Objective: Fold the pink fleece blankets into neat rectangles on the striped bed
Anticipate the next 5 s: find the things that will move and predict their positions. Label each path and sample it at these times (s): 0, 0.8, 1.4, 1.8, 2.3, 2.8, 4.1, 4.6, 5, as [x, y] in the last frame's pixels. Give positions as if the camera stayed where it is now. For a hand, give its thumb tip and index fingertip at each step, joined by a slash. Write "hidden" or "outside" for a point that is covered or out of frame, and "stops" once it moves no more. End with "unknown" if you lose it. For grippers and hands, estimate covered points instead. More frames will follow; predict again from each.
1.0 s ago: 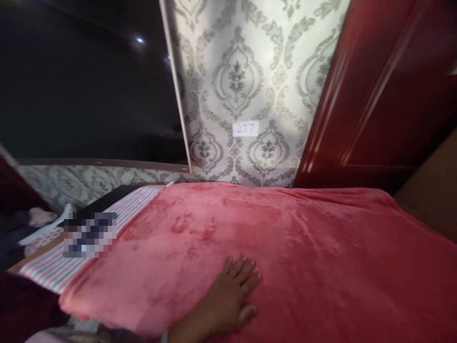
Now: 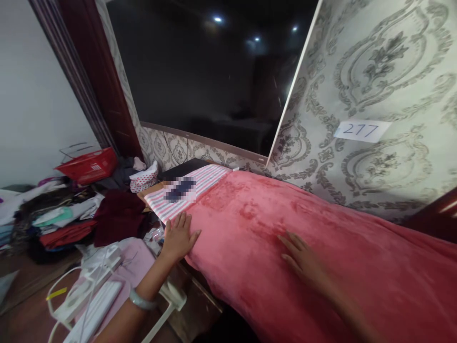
pink fleece blanket: [343, 276] [343, 276] [330, 250] [329, 257] [328, 259] [315, 247] [321, 245] [323, 251] [325, 269]
left hand: [198, 230]/[191, 217] [230, 197]/[225, 190] [218, 188]/[215, 186] [219, 182]/[214, 184] [218, 182]/[215, 186] [216, 185]/[214, 189] [231, 163]/[230, 162] [226, 176]/[222, 179] [221, 189]/[215, 182]
right hand: [283, 255]/[279, 239] [263, 228]/[261, 217] [262, 227]/[260, 215] [267, 223]/[266, 211] [289, 221]/[286, 224] [292, 221]/[296, 225] [314, 187]/[311, 186] [317, 214]/[312, 218] [364, 276]/[362, 281]

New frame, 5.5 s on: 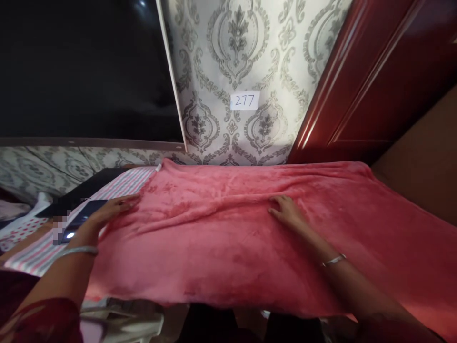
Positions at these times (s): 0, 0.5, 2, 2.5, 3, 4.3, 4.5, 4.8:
left hand: [138, 204]/[140, 199] [131, 195]/[132, 194] [136, 189]/[138, 188] [171, 198]/[175, 191] unknown
right hand: [271, 209]/[269, 202] [277, 207]/[273, 208] [287, 215]/[283, 207] [304, 206]/[297, 201] [298, 203]/[292, 201] [309, 210]/[304, 213] [316, 204]/[311, 209] [329, 207]/[324, 211]

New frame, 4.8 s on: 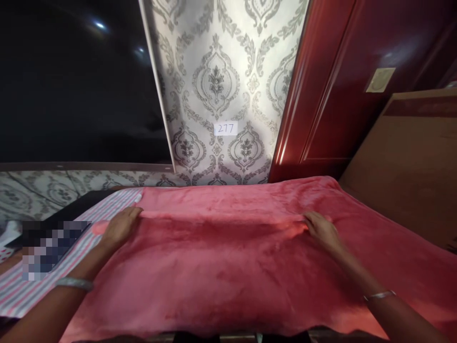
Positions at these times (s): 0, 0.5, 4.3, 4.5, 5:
pink fleece blanket: [239, 246] [242, 249] [244, 242] [238, 238] [239, 228]
left hand: [137, 218]/[143, 215] [133, 235]/[139, 230] [102, 170]/[90, 174] [138, 196]/[133, 199] [147, 194]/[147, 193]
right hand: [304, 219]/[301, 223] [309, 225]/[307, 225] [336, 151]/[338, 160] [290, 184]/[292, 188] [277, 187]/[278, 191]

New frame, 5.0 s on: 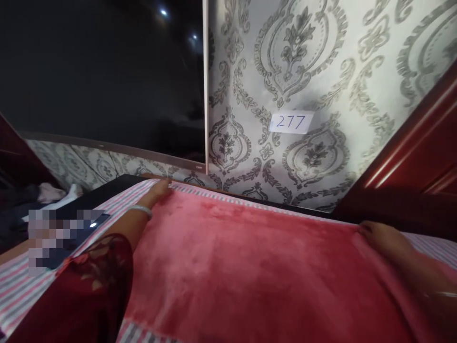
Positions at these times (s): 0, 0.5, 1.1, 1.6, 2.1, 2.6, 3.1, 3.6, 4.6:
pink fleece blanket: [286, 276] [304, 288] [319, 320] [317, 320] [308, 293] [315, 309] [314, 304] [317, 296] outside
left hand: [172, 189]/[172, 188] [142, 229]/[136, 227] [110, 261]/[113, 241] [99, 270]/[89, 274] [118, 187]/[115, 196] [117, 247]/[111, 256] [116, 247]/[116, 250] [121, 253]/[112, 255] [79, 279]/[64, 289]
right hand: [359, 224]/[360, 231] [310, 338]/[289, 316] outside/[281, 340] outside unknown

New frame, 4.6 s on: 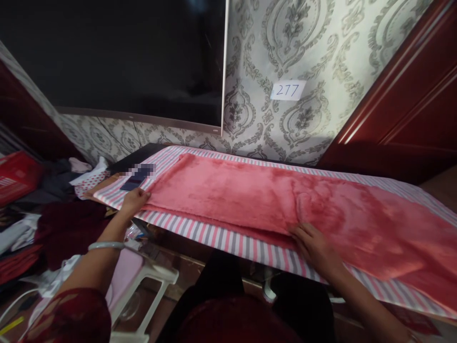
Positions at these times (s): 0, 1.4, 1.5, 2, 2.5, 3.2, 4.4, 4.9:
pink fleece blanket: [289, 205] [284, 194] [283, 199] [273, 194] [273, 195] [265, 194] stops
right hand: [294, 235]/[286, 234] [198, 214]/[191, 200] [182, 217]/[176, 200] [173, 223]/[164, 207] [175, 220]/[165, 205] [176, 228]/[166, 211] [223, 214]/[216, 209] [251, 229]/[241, 220]

